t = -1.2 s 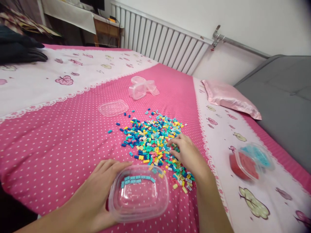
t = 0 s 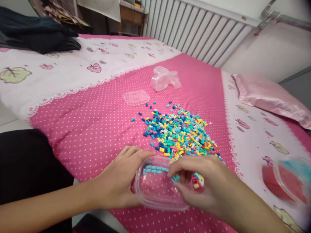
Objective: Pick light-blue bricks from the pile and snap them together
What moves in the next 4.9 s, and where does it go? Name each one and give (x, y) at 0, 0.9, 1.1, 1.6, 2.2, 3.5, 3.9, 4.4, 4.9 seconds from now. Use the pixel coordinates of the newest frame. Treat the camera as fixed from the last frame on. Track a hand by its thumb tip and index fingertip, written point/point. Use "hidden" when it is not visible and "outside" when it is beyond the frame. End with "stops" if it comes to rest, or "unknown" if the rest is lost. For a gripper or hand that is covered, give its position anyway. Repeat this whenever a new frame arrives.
small bunch of light-blue bricks: (176, 178) (155, 189) (161, 186) (160, 182) (158, 178) (152, 176) (154, 176) (156, 175) (158, 174)
left hand: (153, 200)/(158, 159) (156, 201)/(159, 162) (156, 200)/(158, 162) (156, 203)/(158, 162) (155, 203)/(159, 162) (157, 204)/(159, 161) stops
right hand: (180, 182)/(170, 184) (144, 195)/(142, 186) (164, 188)/(160, 195) (165, 186)/(158, 195) (173, 185)/(159, 187) (168, 180)/(157, 182) (164, 183)/(156, 186) (163, 182)/(154, 187) (171, 185)/(158, 194)

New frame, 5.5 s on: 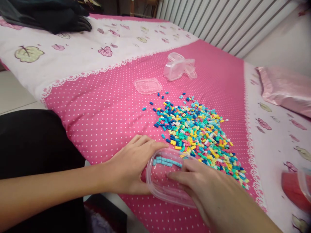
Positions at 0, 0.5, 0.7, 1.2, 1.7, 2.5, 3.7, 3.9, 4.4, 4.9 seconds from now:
clear plastic tub with light-blue bricks: (172, 177) (172, 177) (172, 176) (172, 177) (172, 176) (172, 176) (174, 175) (175, 174) (160, 164) (174, 159)
small bunch of light-blue bricks: (169, 164) (175, 171) (176, 169) (175, 169) (174, 166) hidden hidden hidden hidden hidden
left hand: (165, 195)/(170, 153) (164, 193)/(170, 152) (163, 190)/(169, 152) (162, 189)/(169, 151) (162, 191)/(170, 152) (163, 191)/(169, 152) (160, 189)/(169, 150) (162, 190)/(169, 151) (152, 166)/(162, 143) (167, 167)/(172, 138)
right hand: (190, 181)/(170, 182) (197, 176)/(183, 182) (188, 173)/(183, 188) (193, 172)/(180, 181) (189, 172)/(184, 182) (173, 168)/(160, 173) (243, 165)/(218, 163) (236, 158)/(221, 155) (219, 128)/(214, 127) (192, 165)/(187, 164)

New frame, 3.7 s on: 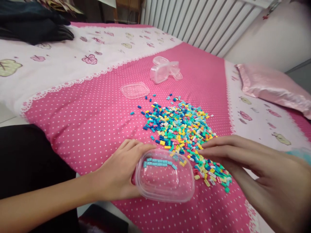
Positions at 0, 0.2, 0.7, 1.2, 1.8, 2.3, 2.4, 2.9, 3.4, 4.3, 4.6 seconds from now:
clear plastic tub with light-blue bricks: (165, 175) (165, 175) (152, 166) (164, 160) (169, 175) (170, 176) (169, 176) (169, 175) (170, 176) stops
left hand: (153, 191)/(158, 152) (154, 191)/(158, 152) (145, 169)/(151, 145) (158, 169)/(161, 140) (159, 181)/(170, 152) (159, 184)/(171, 153) stops
right hand: (220, 157)/(199, 159) (214, 152)/(202, 151) (202, 126)/(196, 125) (179, 163)/(174, 163) (184, 167)/(184, 170) (189, 168)/(183, 174) (188, 166)/(182, 173) (186, 164)/(179, 168) (189, 168)/(182, 170) (189, 170)/(181, 174) (188, 169)/(180, 174)

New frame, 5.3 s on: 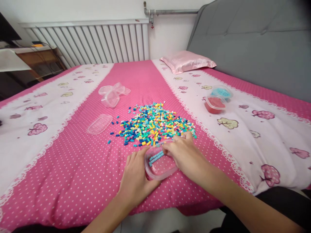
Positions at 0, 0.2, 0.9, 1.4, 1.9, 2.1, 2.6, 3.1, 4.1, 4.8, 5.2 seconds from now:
left hand: (161, 173)/(152, 148) (160, 173)/(152, 148) (158, 174)/(149, 149) (158, 176)/(143, 148) (151, 170)/(141, 147) (151, 170)/(143, 147) (153, 170)/(146, 147) (154, 171)/(147, 147) (155, 172)/(148, 148) (159, 175)/(151, 150) (159, 175)/(151, 150)
right hand: (166, 151)/(167, 158) (168, 151)/(167, 158) (184, 133)/(178, 132) (179, 138)/(175, 136) (182, 136)/(177, 136) (181, 134)/(177, 135) (165, 124)/(166, 117) (162, 123)/(164, 117) (172, 130)/(169, 132) (160, 164)/(156, 169) (162, 161)/(158, 166)

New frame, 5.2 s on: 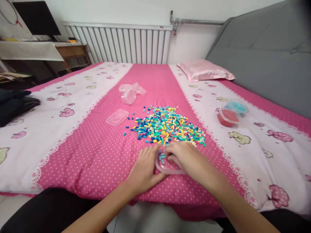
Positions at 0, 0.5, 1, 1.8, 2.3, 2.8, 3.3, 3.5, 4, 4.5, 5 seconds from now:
right hand: (171, 158)/(167, 162) (169, 163)/(164, 167) (168, 166)/(165, 172) (168, 166)/(163, 172) (170, 165)/(163, 169) (168, 165)/(166, 172) (171, 165)/(166, 170) (173, 165)/(167, 171) (171, 167)/(168, 174) (174, 154)/(177, 161) (174, 149)/(169, 154)

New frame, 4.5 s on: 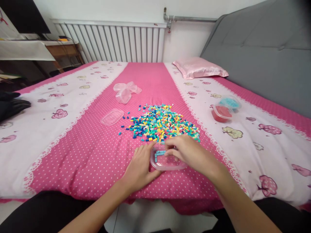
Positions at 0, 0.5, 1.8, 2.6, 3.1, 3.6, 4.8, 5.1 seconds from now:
right hand: (168, 151)/(171, 158) (168, 147)/(164, 151) (169, 156)/(164, 159) (169, 160)/(162, 162) (168, 158)/(162, 162) (166, 161)/(160, 163) (165, 161)/(164, 167) (165, 160)/(163, 166)

